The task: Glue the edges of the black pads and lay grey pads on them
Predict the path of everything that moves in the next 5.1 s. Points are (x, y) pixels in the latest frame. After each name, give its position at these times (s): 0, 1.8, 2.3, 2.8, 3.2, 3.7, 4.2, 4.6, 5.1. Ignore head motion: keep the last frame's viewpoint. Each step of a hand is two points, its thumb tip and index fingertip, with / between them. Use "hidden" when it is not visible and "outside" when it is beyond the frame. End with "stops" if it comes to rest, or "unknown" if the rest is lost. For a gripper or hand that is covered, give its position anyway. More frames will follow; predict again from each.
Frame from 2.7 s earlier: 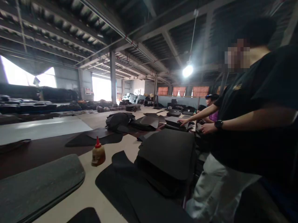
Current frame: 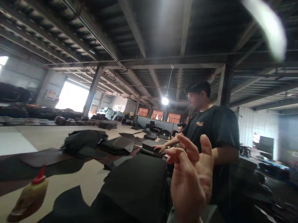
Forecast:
glue bottle with red nozzle: (32, 197) (32, 197) outside hidden hidden hidden hidden hidden hidden

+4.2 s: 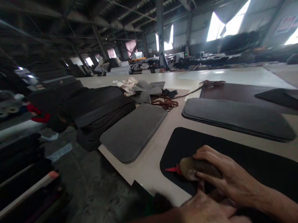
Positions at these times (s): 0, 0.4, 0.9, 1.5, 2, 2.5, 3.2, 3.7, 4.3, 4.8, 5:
glue bottle with red nozzle: (197, 169) (196, 167) (190, 143) (199, 124) (244, 132) outside outside hidden outside outside hidden
left hand: outside outside outside outside/(244, 221) outside/(241, 216) outside/(237, 212) (198, 157)/(196, 143) (197, 156)/(194, 141) stops
right hand: (198, 172)/(195, 165) (196, 168)/(194, 165) (196, 144)/(192, 141) (199, 124)/(200, 121) (242, 130)/(243, 125) outside outside unknown

